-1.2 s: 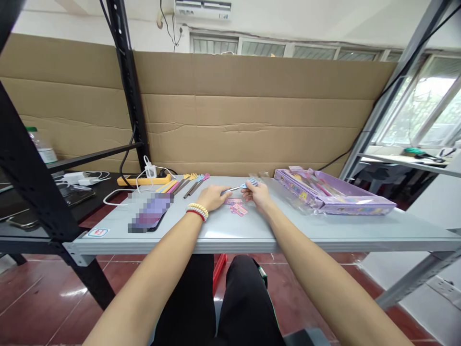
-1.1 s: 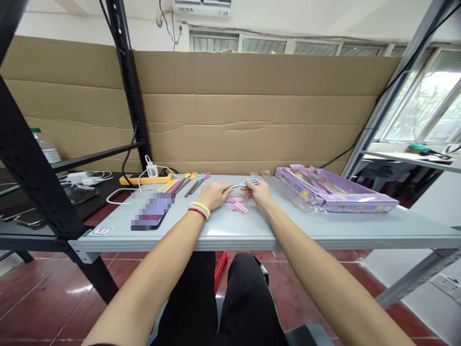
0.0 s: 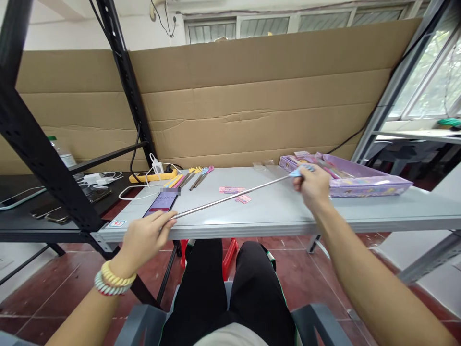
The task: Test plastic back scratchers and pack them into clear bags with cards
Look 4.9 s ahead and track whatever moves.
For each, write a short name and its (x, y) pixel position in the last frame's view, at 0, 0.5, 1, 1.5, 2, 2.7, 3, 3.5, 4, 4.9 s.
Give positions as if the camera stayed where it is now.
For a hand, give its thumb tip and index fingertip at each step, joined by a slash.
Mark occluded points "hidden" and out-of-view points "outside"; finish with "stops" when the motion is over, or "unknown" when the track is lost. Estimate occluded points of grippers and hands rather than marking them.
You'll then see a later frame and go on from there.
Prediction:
blue telescopic back scratcher: (225, 200) (229, 203) (245, 199) (222, 203) (213, 217) (242, 201) (232, 201) (218, 207) (228, 196) (221, 181)
left hand: (172, 221)/(175, 215) (226, 208)/(226, 205) (160, 218)/(164, 214) (145, 221)/(149, 217) (213, 219)/(214, 219) (148, 217)/(151, 214) (147, 217)/(148, 216) (159, 221)/(161, 219) (226, 198)/(226, 202) (227, 171)/(226, 176)
right hand: (299, 168)/(298, 168) (242, 189)/(241, 189) (354, 170)/(361, 170) (326, 171)/(311, 177) (233, 206)/(234, 209) (348, 180)/(354, 184) (384, 178)/(341, 181) (355, 186)/(294, 180) (266, 180)/(240, 174) (278, 181)/(280, 178)

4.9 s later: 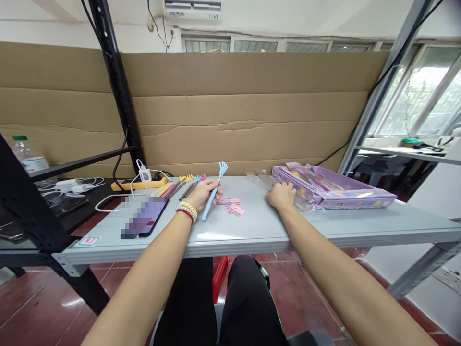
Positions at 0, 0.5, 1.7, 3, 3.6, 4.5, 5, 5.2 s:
blue telescopic back scratcher: (214, 191) (215, 189) (215, 189) (210, 188) (209, 190) (225, 189) (251, 185) (255, 183)
clear plastic bag: (268, 185) (268, 185) (268, 185) (254, 193) (247, 181) (221, 180) (209, 184) (211, 184)
right hand: (272, 192)/(273, 189) (266, 194)/(266, 195) (276, 196)/(278, 193) (245, 196)/(246, 191) (252, 188)/(254, 188) (230, 167)/(229, 176) (261, 158)/(249, 172) (260, 155)/(254, 165)

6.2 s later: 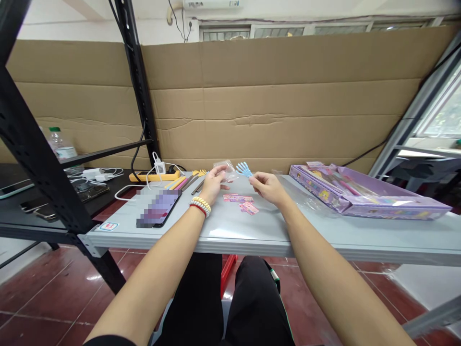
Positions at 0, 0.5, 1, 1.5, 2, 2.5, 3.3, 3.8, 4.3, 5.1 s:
blue telescopic back scratcher: (259, 183) (250, 186) (252, 182) (250, 185) (239, 179) (233, 178) (231, 169) (224, 179) (218, 174) (217, 172)
clear plastic bag: (225, 172) (221, 167) (228, 166) (232, 167) (218, 163) (214, 164) (210, 146) (208, 173) (214, 170) (213, 169)
left hand: (227, 173)/(229, 167) (230, 176)/(223, 160) (238, 179)/(211, 154) (235, 171)/(221, 159) (226, 169)/(209, 160) (229, 179)/(220, 171) (239, 178)/(233, 173) (218, 162)/(217, 169) (233, 170)/(229, 176) (233, 173)/(229, 179)
right hand: (248, 178)/(253, 186) (242, 185)/(253, 194) (242, 180)/(243, 177) (240, 183)/(244, 190) (240, 186)/(244, 193) (238, 188)/(238, 191) (239, 186)/(240, 185) (249, 192)/(241, 178) (236, 191)/(235, 183) (235, 195)/(237, 193)

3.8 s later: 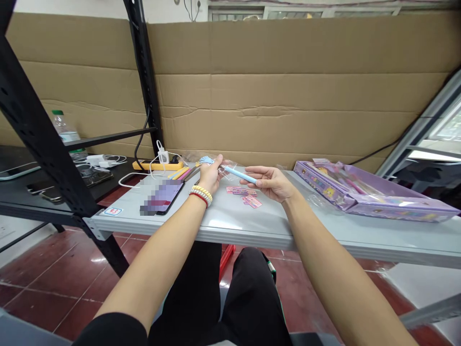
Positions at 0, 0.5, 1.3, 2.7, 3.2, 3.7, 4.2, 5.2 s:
blue telescopic back scratcher: (229, 170) (223, 165) (222, 163) (237, 173) (236, 171) (236, 168) (234, 168) (238, 161)
clear plastic bag: (212, 163) (219, 161) (218, 160) (235, 168) (235, 167) (235, 164) (233, 163) (240, 157)
left hand: (224, 153)/(222, 160) (239, 162)/(234, 167) (238, 165)/(234, 171) (245, 189)/(242, 181) (242, 189)/(242, 180) (244, 178)/(242, 180) (248, 188)/(243, 179) (232, 177)/(232, 171)
right hand: (255, 184)/(247, 170) (241, 183)/(240, 175) (239, 187)/(241, 185) (242, 186)/(248, 182) (235, 186)/(247, 193) (238, 190)/(248, 194) (234, 192)/(244, 195) (248, 194)/(258, 193)

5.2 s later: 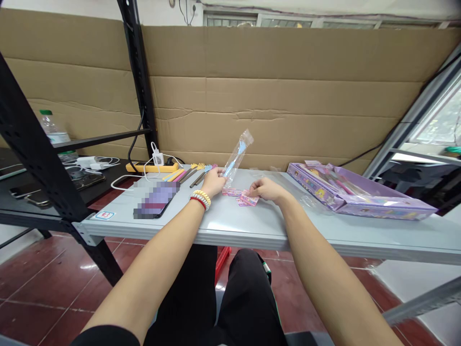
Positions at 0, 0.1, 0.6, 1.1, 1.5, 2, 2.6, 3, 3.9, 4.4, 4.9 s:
clear plastic bag: (235, 160) (238, 169) (235, 165) (235, 168) (235, 168) (237, 171) (241, 172) stops
pink paper card: (249, 199) (253, 180) (248, 195) (245, 213) stops
purple paper card: hidden (245, 194) (243, 194) (241, 194) (242, 189) (257, 183) (271, 177) (271, 176) (278, 174) (273, 172) (278, 171)
left hand: (227, 179)/(227, 173) (229, 179)/(229, 177) (216, 160)/(215, 164) (216, 161)/(214, 166) (216, 162)/(214, 165) (218, 162)/(216, 166) (224, 161)/(221, 165) (221, 159)/(218, 164) (220, 159)/(218, 164) (225, 160)/(221, 164) (219, 158)/(216, 163)
right hand: (243, 195)/(253, 195) (249, 177)/(258, 182) (249, 193)/(249, 192) (236, 195)/(237, 192) (240, 189)/(248, 195) unknown

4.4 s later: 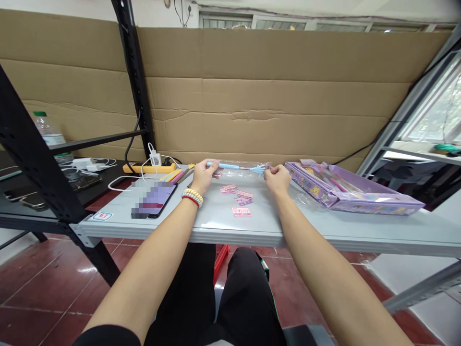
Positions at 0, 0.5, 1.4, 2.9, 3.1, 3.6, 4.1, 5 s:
blue telescopic back scratcher: (236, 167) (231, 165) (229, 166) (229, 164) (228, 163) (228, 163) (227, 165) (230, 170)
purple paper card: (269, 171) (274, 170) (275, 172) (268, 169) (268, 168) (265, 169) (263, 169) (251, 157)
left hand: (221, 159)/(218, 164) (216, 158)/(213, 163) (214, 159)/(212, 163) (210, 156)/(207, 162) (210, 156)/(207, 162) (209, 156)/(207, 161) (209, 156)/(207, 162) (221, 170)/(216, 173)
right hand: (269, 172)/(271, 174) (274, 169)/(282, 170) (275, 170)/(277, 164) (265, 165)/(273, 166) (265, 168)/(271, 166) (264, 173)/(272, 169) (268, 165)/(268, 165) (261, 165)/(266, 167)

